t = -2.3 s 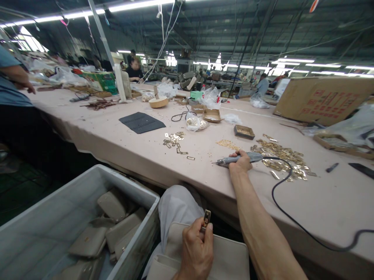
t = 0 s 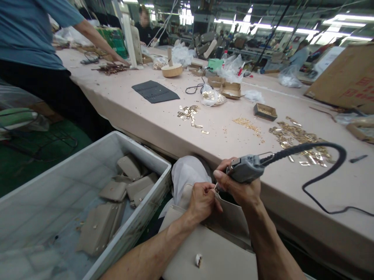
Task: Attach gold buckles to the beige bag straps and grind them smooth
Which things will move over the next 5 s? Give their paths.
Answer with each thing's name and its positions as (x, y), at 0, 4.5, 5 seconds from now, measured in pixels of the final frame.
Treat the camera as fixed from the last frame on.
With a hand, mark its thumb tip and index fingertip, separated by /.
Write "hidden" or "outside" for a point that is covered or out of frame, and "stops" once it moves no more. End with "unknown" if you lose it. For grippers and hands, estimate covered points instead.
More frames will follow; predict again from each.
gray corded rotary tool: (241, 170) (294, 166) (294, 166)

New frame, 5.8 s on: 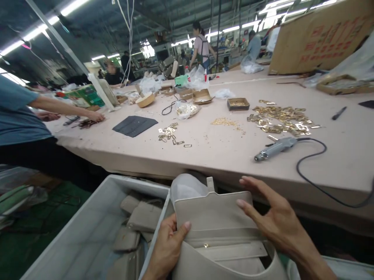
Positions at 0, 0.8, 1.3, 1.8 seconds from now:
beige leather bag: (222, 237) (224, 260) (224, 267) (225, 269)
left hand: (192, 220)/(195, 215) (219, 188)/(220, 202) (226, 207)/(220, 198) (212, 194)/(213, 195)
right hand: (243, 200)/(244, 179) (237, 206)/(227, 208) (235, 206)/(226, 209) (235, 210)/(226, 212)

